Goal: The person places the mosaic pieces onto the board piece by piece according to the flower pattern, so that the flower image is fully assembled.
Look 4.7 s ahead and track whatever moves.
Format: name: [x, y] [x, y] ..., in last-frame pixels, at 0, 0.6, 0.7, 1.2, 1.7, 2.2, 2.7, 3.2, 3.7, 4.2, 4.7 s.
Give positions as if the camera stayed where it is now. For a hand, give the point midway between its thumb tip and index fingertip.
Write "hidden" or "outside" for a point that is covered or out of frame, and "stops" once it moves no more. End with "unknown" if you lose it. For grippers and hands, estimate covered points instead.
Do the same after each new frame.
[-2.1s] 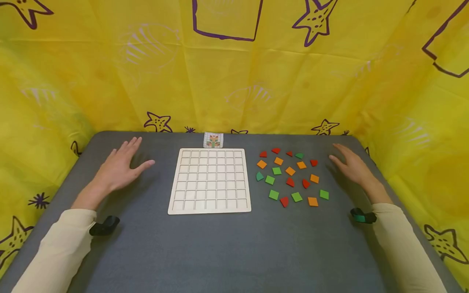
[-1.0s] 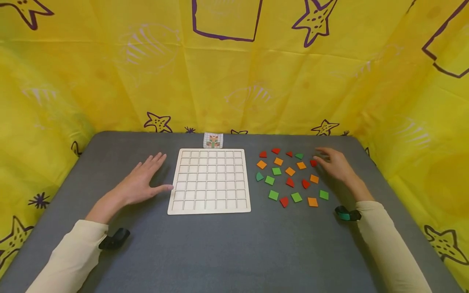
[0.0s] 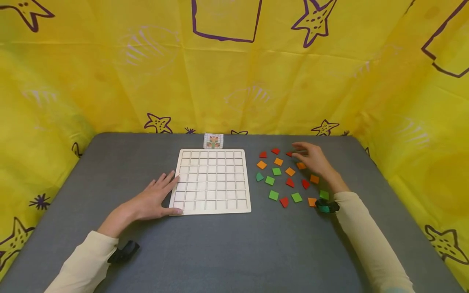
red quarter-circle tile: [276, 151] [276, 151] [276, 151] [276, 151] [276, 150] [277, 151] [275, 151] [264, 150] [252, 153] [237, 155] [228, 158]
right hand: [291, 150] [281, 149] [279, 149] [273, 150] [274, 149] [275, 146] [273, 146] [261, 147] [248, 149] [235, 150] [225, 152]

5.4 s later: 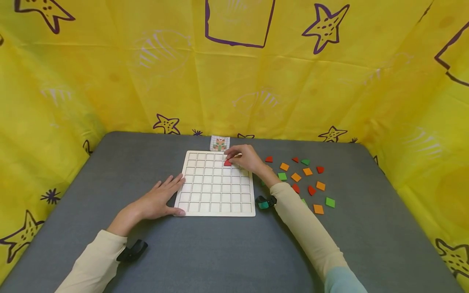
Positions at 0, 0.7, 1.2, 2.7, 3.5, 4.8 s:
right hand: [223, 158] [223, 160] [228, 158] [293, 155] stops

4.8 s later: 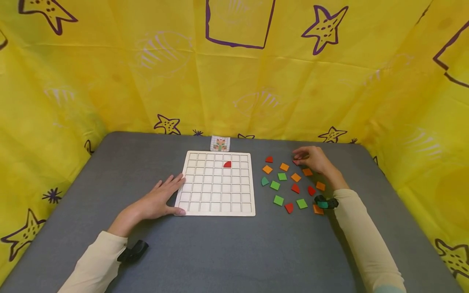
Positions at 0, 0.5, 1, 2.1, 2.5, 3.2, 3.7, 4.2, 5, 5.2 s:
red triangle tile: [296, 158] [294, 158] [289, 157] [258, 156] [246, 157] [228, 159] [219, 161] stops
right hand: [293, 159] [292, 160] [287, 158] [254, 154] [243, 154] [225, 156] [215, 159] stops

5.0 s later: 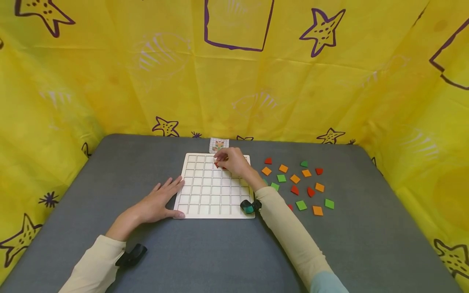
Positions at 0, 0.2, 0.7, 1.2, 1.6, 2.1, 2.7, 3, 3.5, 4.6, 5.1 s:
red quarter-circle tile: [268, 161] [268, 161] [268, 161] [268, 161] [268, 161] [268, 161] [272, 159] [275, 158] [271, 156] [243, 158] [229, 160]
right hand: [212, 161] [213, 160] [225, 156] [240, 156] [250, 158] [262, 160] [268, 161] [269, 160] [266, 158] [237, 155] [223, 156]

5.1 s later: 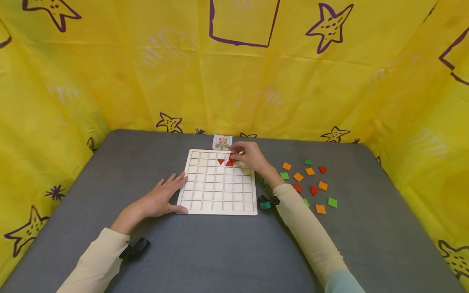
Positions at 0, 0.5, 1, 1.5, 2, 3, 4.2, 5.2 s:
red quarter-circle tile: [232, 157] [220, 160] [212, 162] stops
right hand: [227, 153] [213, 157] [205, 158] [203, 159] [203, 160] [212, 159] [259, 164] [268, 166]

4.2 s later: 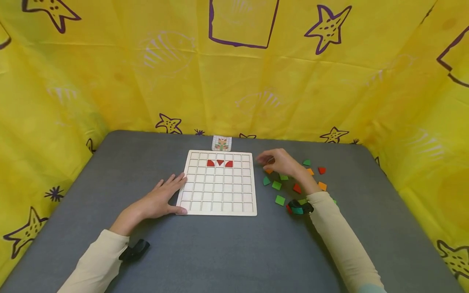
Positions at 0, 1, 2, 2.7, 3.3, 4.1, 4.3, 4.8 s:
orange square tile: [268, 170] [271, 170] [248, 166] [225, 168] [219, 170] stops
right hand: [258, 165] [267, 166] [243, 162] [220, 164] [214, 168] [214, 169] [215, 168] [232, 161]

